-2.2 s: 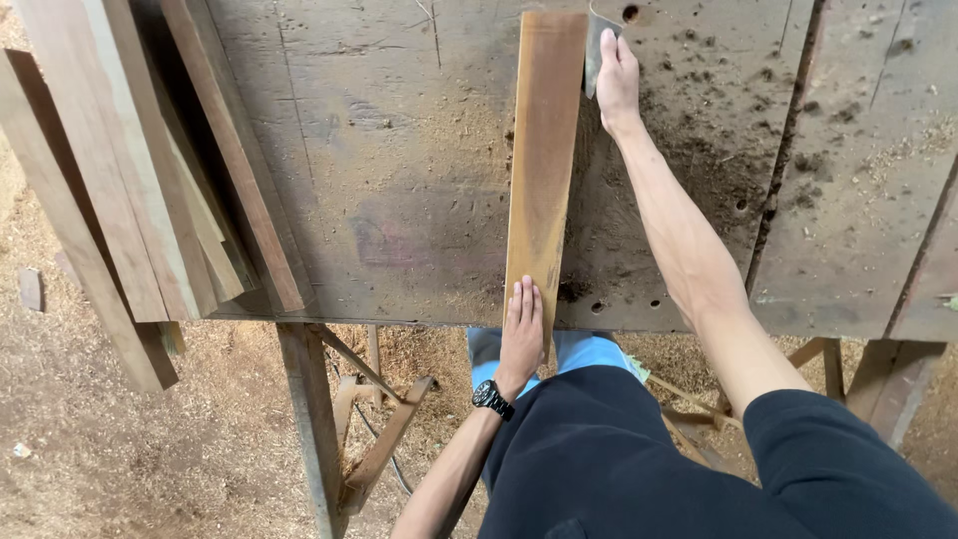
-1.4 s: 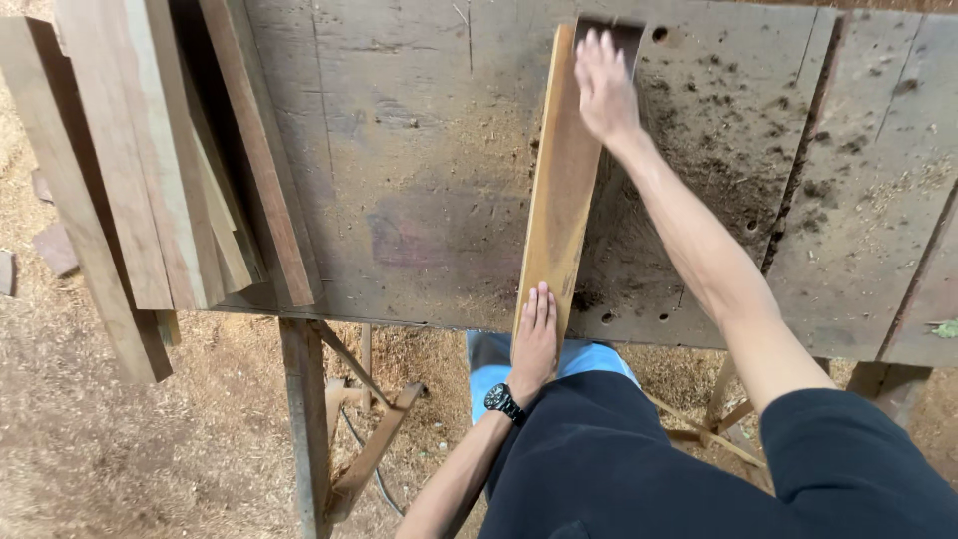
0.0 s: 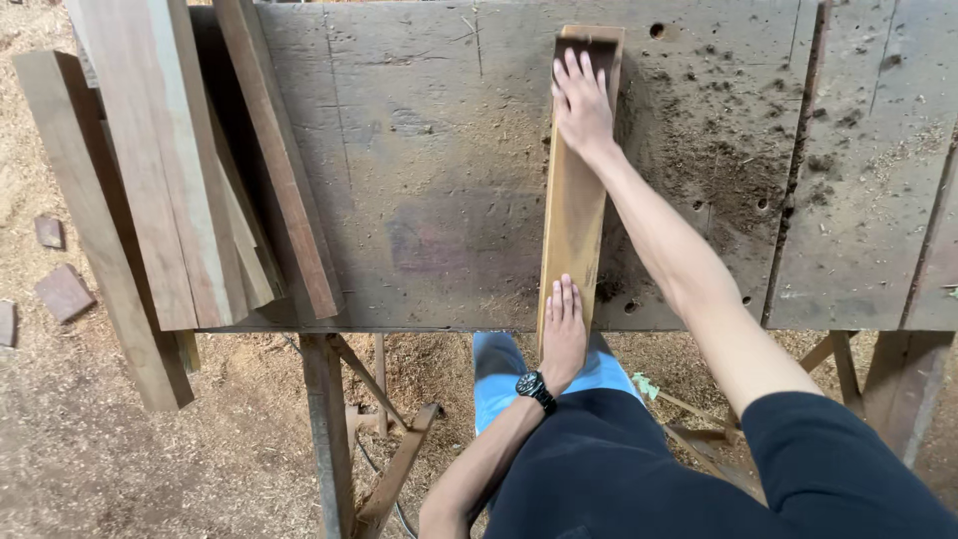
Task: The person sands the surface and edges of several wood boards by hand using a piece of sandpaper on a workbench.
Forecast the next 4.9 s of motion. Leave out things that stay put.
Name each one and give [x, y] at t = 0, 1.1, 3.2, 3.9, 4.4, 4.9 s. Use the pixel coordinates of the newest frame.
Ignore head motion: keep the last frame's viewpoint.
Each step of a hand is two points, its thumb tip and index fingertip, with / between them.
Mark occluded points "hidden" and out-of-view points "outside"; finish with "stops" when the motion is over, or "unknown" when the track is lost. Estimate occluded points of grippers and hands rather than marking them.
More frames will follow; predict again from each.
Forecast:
dark brown sandpaper piece: [585, 64] [562, 131] [566, 179] [587, 175] [574, 218] [577, 106]
left hand: [574, 324]/[571, 285] [579, 319]/[577, 278] [573, 314]/[574, 273] [573, 310]/[572, 275] [564, 271]/[564, 260] [567, 314]/[559, 278]
right hand: [557, 86]/[555, 60] [570, 131]/[575, 151] [586, 192]/[554, 187] [576, 201]/[571, 176] [560, 233]/[569, 202] [560, 120]/[578, 89]

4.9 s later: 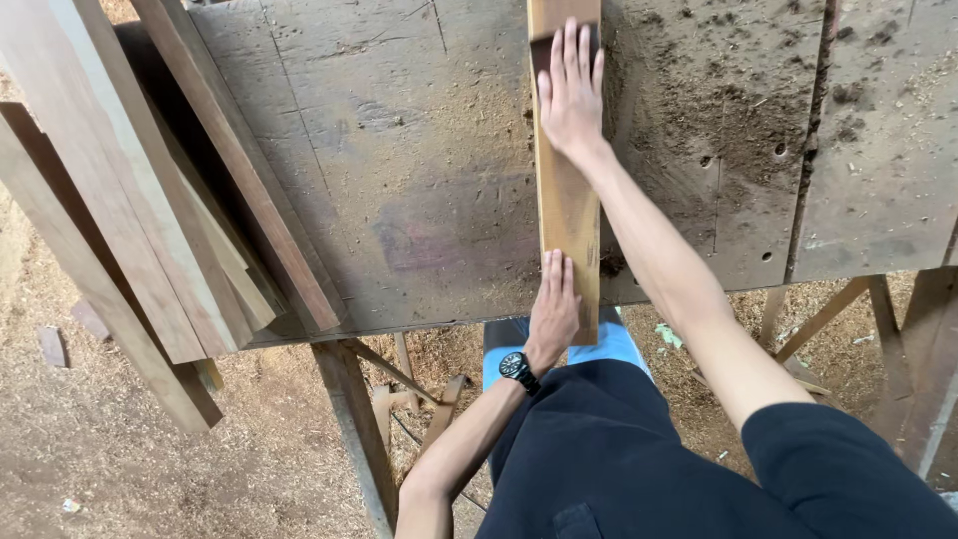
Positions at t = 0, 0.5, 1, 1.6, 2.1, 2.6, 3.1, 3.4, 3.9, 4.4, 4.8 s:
dark brown sandpaper piece: [564, 57] [563, 117] [576, 94] [574, 100] outside [581, 17] [571, 129] [585, 18] [573, 68] [560, 77] [557, 56]
left hand: [578, 294]/[564, 258] [578, 292]/[565, 254] [578, 296]/[566, 253] [557, 294]/[568, 253] [518, 419]/[517, 402] [510, 410]/[495, 393] [488, 406]/[492, 405] [444, 404]/[446, 393] [466, 397]/[468, 388] [500, 382]/[500, 374] [505, 374]/[504, 366]
right hand: [546, 77]/[563, 35] [545, 128]/[562, 90] [554, 96]/[574, 55] [552, 103]/[572, 60] outside [562, 30]/outside [557, 133]/[581, 88] [568, 25]/outside [559, 76]/[586, 32] [545, 85]/[569, 41] [541, 63]/[565, 16]

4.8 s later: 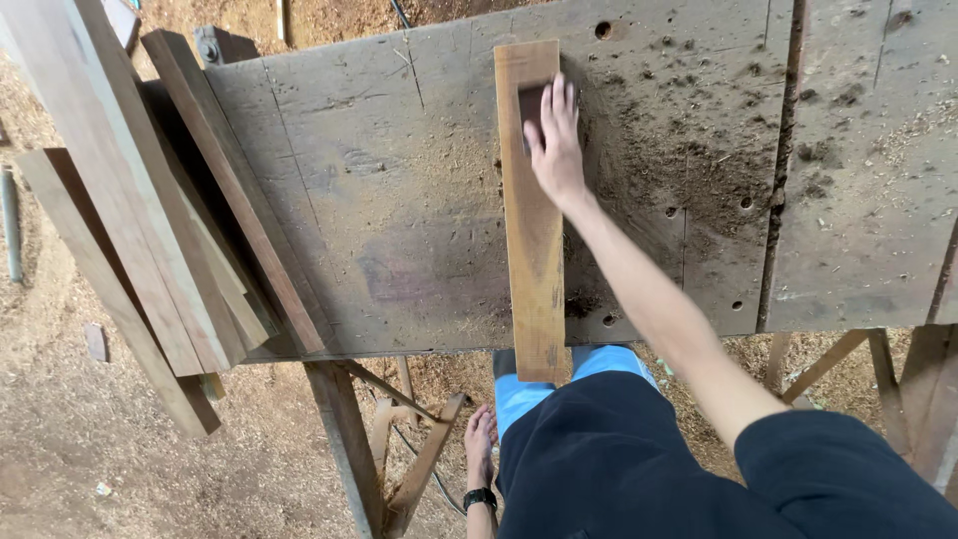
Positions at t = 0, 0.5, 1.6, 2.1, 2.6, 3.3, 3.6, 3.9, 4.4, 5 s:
dark brown sandpaper piece: [542, 117] [559, 58] [558, 171] [530, 150] [527, 123] [523, 202] [526, 148] [522, 254] [545, 102] [538, 132]
left hand: [485, 407]/[487, 398] [471, 405]/[474, 395] [442, 435]/[429, 404] [473, 437]/[453, 419] [481, 438]/[496, 425] [485, 428]/[492, 415] [468, 427]/[473, 414] [439, 430]/[445, 418] [418, 430]/[423, 416] [433, 408]/[440, 396]
right hand: [528, 123]/[550, 83] [545, 73]/[574, 26] [544, 177]/[565, 141] [513, 157]/[527, 119] [507, 133]/[522, 94] [504, 209]/[516, 173] [507, 172]/[522, 135] [503, 256]/[520, 226] [521, 123]/[541, 87] [516, 148]/[530, 113]

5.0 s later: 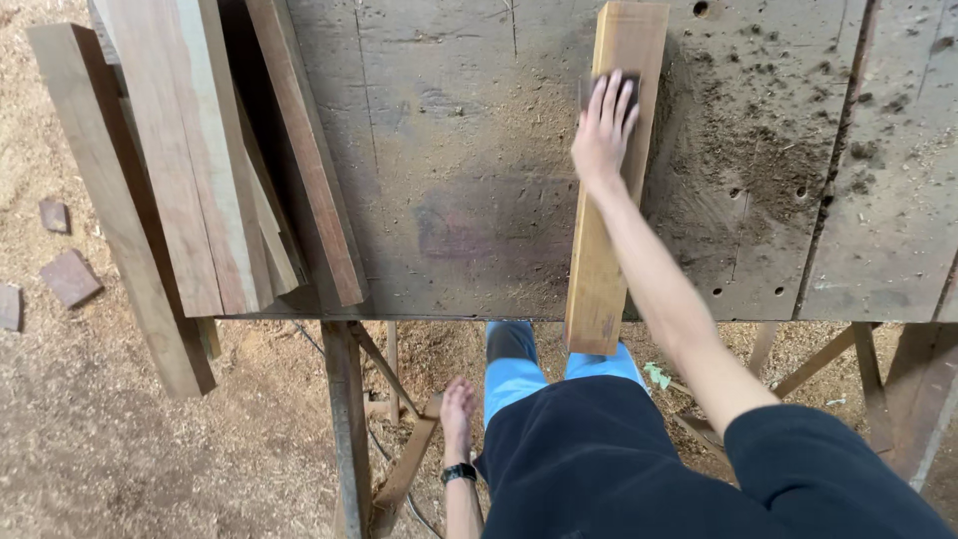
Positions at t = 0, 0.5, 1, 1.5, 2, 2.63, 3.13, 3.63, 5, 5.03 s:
dark brown sandpaper piece: [609, 99] [574, 155] [574, 139] [607, 198] [579, 287] [591, 310] [606, 107] [587, 130] [555, 125] [554, 125]
left hand: [456, 386]/[459, 377] [487, 395]/[492, 388] [486, 389]/[490, 378] [435, 406]/[438, 394] [427, 399]/[429, 388] [418, 405]/[417, 394] [442, 422]/[440, 410] [482, 407]/[484, 400] [473, 433]/[476, 421] [473, 430]/[476, 418]
right hand: [584, 114]/[606, 79] [551, 166]/[571, 134] [554, 150]/[572, 117] [584, 211]/[608, 184] [558, 293]/[582, 269] [570, 316]/[593, 291] [590, 114]/[605, 86] [573, 157]/[588, 131] unknown

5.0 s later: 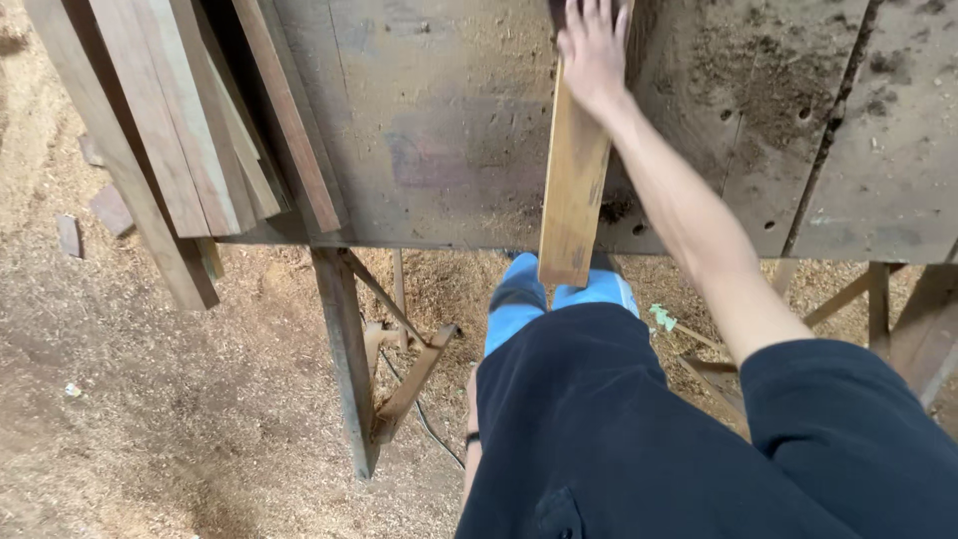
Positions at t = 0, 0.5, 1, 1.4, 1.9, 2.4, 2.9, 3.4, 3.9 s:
dark brown sandpaper piece: [581, 15] [581, 226] [582, 222] [583, 218] [559, 84] [564, 87] [569, 84] [576, 102] [574, 112]
left hand: [489, 361]/[493, 350] [468, 340]/[470, 330] [523, 372]/[521, 361] [468, 341]/[468, 332] [528, 373]/[530, 366] [517, 353]/[519, 344] [508, 353]/[508, 344] [494, 345]/[496, 337] [493, 340]/[495, 332]
right hand: [562, 60]/[573, 21] [581, 238]/[568, 210] unknown

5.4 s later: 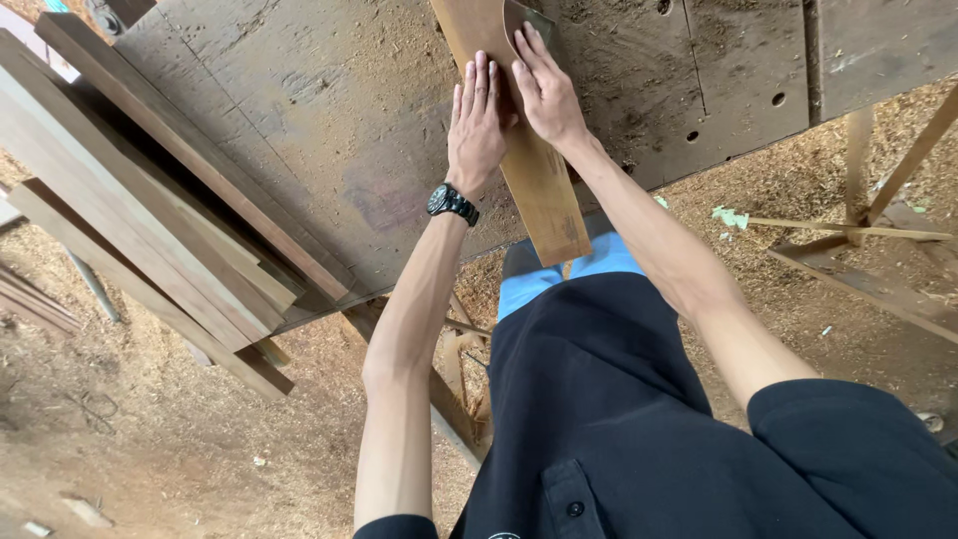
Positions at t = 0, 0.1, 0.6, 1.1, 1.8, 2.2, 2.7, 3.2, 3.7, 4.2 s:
dark brown sandpaper piece: [527, 36] [524, 49] [528, 94] [559, 170] [517, 78] [505, 35] outside [562, 160] [548, 129] [528, 61]
left hand: [507, 108]/[489, 63] [500, 111]/[488, 64] [486, 121]/[486, 66] [505, 108]/[483, 58] [497, 111]/[478, 50] [492, 114]/[477, 46] [497, 105]/[480, 45] [516, 115]/[500, 56] [512, 140]/[504, 84] [507, 144]/[502, 93]
right hand: [521, 74]/[521, 41] [526, 89]/[525, 58] [530, 125]/[532, 89] [556, 196]/[557, 166] [519, 107]/[513, 72] unknown

